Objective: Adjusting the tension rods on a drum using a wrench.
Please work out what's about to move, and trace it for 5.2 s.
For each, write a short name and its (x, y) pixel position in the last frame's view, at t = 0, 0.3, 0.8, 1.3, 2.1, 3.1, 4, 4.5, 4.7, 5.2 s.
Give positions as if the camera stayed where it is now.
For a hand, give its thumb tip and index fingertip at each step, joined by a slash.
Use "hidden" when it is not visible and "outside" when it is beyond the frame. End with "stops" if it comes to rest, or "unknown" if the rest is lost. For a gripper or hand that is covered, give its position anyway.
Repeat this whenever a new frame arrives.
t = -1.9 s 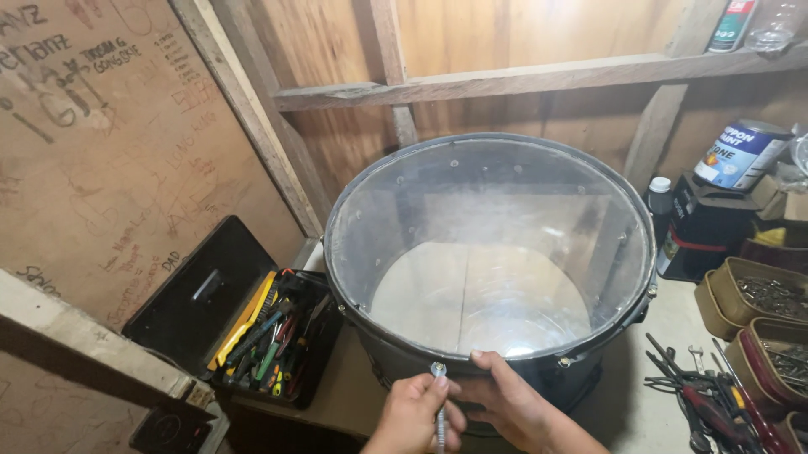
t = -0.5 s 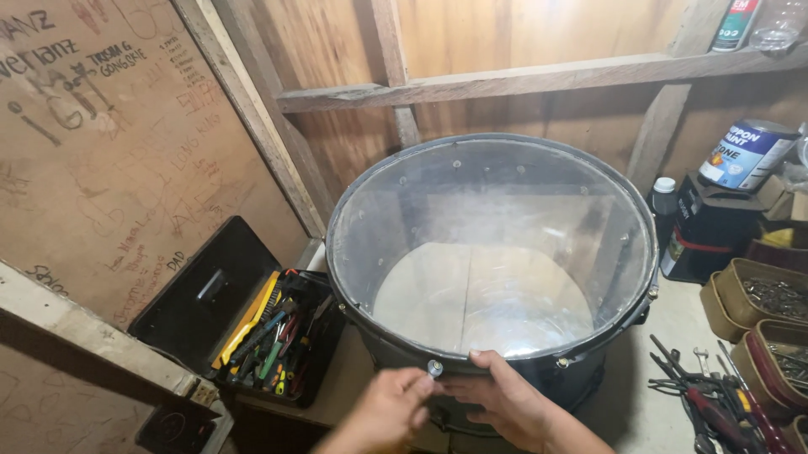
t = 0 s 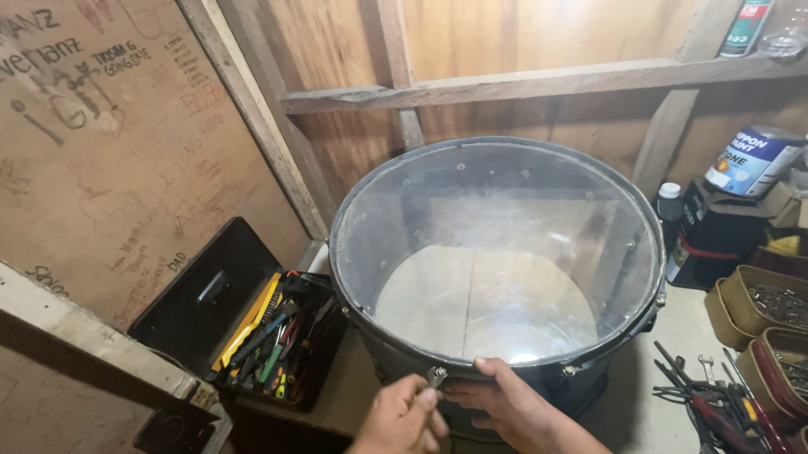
silver combination wrench: (432, 393) (443, 413) (464, 412) (439, 384) (456, 412) (427, 372) (465, 407) (431, 366) (425, 374) (470, 404)
left hand: (433, 389)/(439, 401) (446, 385)/(455, 397) (450, 379)/(462, 392) (444, 382)/(452, 401) (449, 381)/(454, 395) (426, 374)/(406, 385) (451, 377)/(467, 387) (434, 371)/(408, 374) (426, 379)/(412, 393) (451, 374)/(460, 388)
right hand: (484, 356)/(438, 384) (480, 354)/(432, 387) (474, 359)/(442, 393) (483, 357)/(433, 389) (472, 358)/(451, 401) (484, 351)/(441, 384) (477, 348)/(438, 389) (484, 356)/(441, 380) (485, 357)/(442, 385) (484, 346)/(443, 391)

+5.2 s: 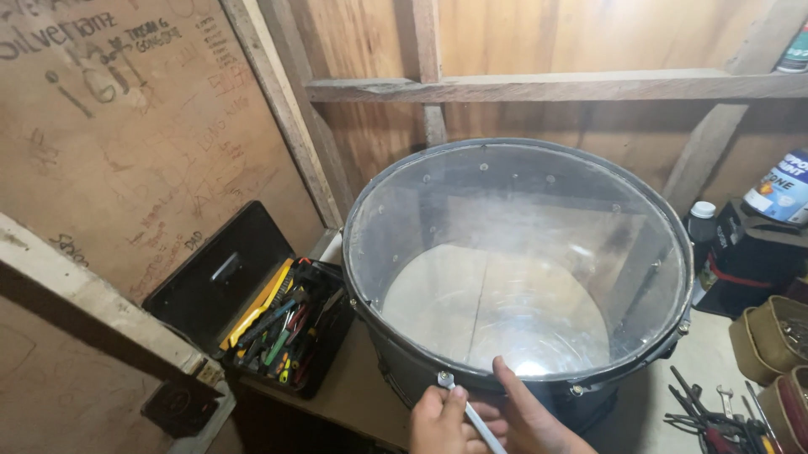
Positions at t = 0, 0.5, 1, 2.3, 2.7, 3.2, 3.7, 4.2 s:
silver combination wrench: (475, 419) (437, 386) (414, 383) (471, 436) (485, 438) (438, 377) (436, 385) outside
black drum with clear head: (516, 276) (524, 274) (514, 279) (558, 303) (565, 301) (568, 303) (565, 302) (566, 313)
left hand: (458, 386)/(466, 401) (441, 392)/(430, 411) (426, 393)/(398, 389) (471, 402)/(468, 411) (477, 395)/(476, 410) (439, 385)/(420, 395) (437, 387)/(442, 402) (477, 427)/(486, 436)
right hand: (495, 360)/(447, 402) (489, 368)/(440, 387) (492, 368)/(443, 393) (499, 374)/(461, 412) (496, 378)/(471, 412) (490, 374)/(465, 386) (496, 361)/(461, 381) (502, 397)/outside

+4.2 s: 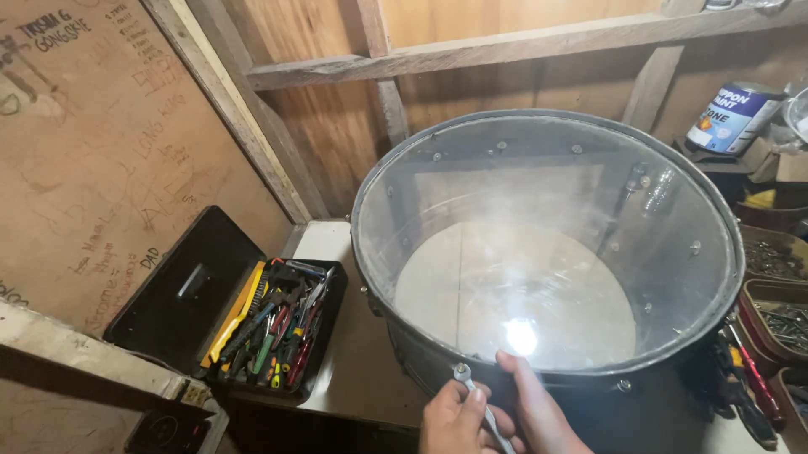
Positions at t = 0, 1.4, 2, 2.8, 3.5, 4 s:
silver combination wrench: (489, 416) (444, 371) (466, 415) (447, 364) (482, 409) (447, 364)
left hand: (478, 390)/(488, 397) (444, 376)/(445, 392) (467, 388)/(476, 401) (445, 373)/(412, 374) (474, 381)/(478, 395) (444, 369)/(412, 378)
right hand: (497, 356)/(510, 416) (496, 351)/(471, 370) (493, 350)/(475, 387) (495, 350)/(469, 365) (495, 351)/(478, 399) (496, 351)/(466, 361)

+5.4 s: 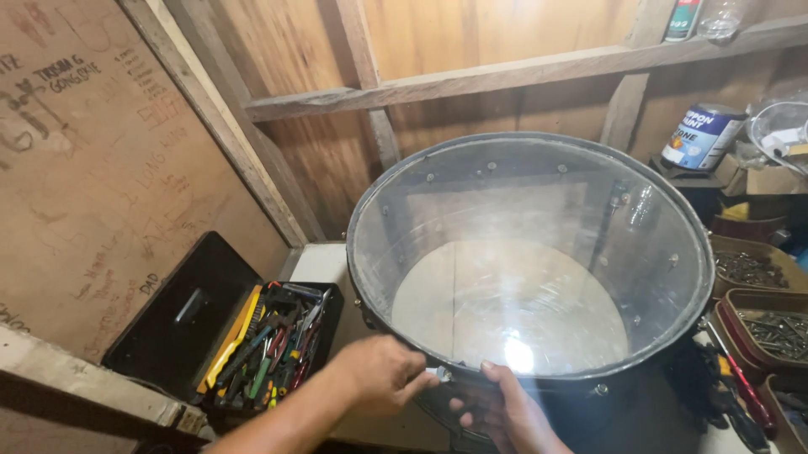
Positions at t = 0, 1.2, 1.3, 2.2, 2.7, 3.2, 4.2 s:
silver combination wrench: (433, 373) (430, 376) (431, 372) (443, 390) (423, 367) (467, 412) (440, 413)
left hand: (436, 381)/(404, 387) (432, 384)/(417, 395) (433, 375)/(402, 372) (454, 397)/(456, 407) (424, 376)/(403, 380) (464, 397)/(476, 402) (445, 394)/(455, 407)
right hand: (484, 363)/(459, 370) (490, 363)/(448, 377) (490, 362)/(450, 370) (487, 362)/(446, 381) (487, 359)/(452, 375) (484, 362)/(458, 385) (485, 358)/(439, 378)

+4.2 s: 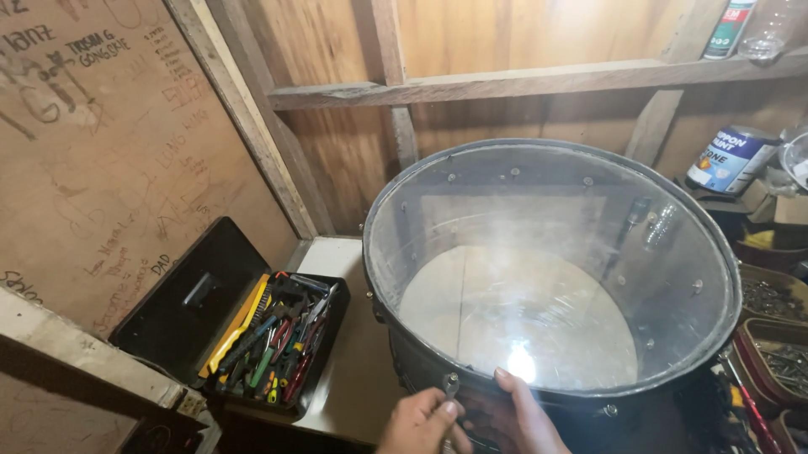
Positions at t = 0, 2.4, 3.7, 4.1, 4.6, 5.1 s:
silver combination wrench: (448, 422) hidden (443, 323) stops
black drum with clear head: (550, 290) (511, 290) (499, 291) stops
left hand: (456, 404)/(465, 418) (399, 407)/(392, 397) (462, 273)/(449, 270) (460, 264)/(446, 253) (456, 275)/(443, 266) (458, 277)/(446, 264)
right hand: (499, 370)/(449, 387) (643, 380)/(653, 376) (543, 292)/(558, 273) stops

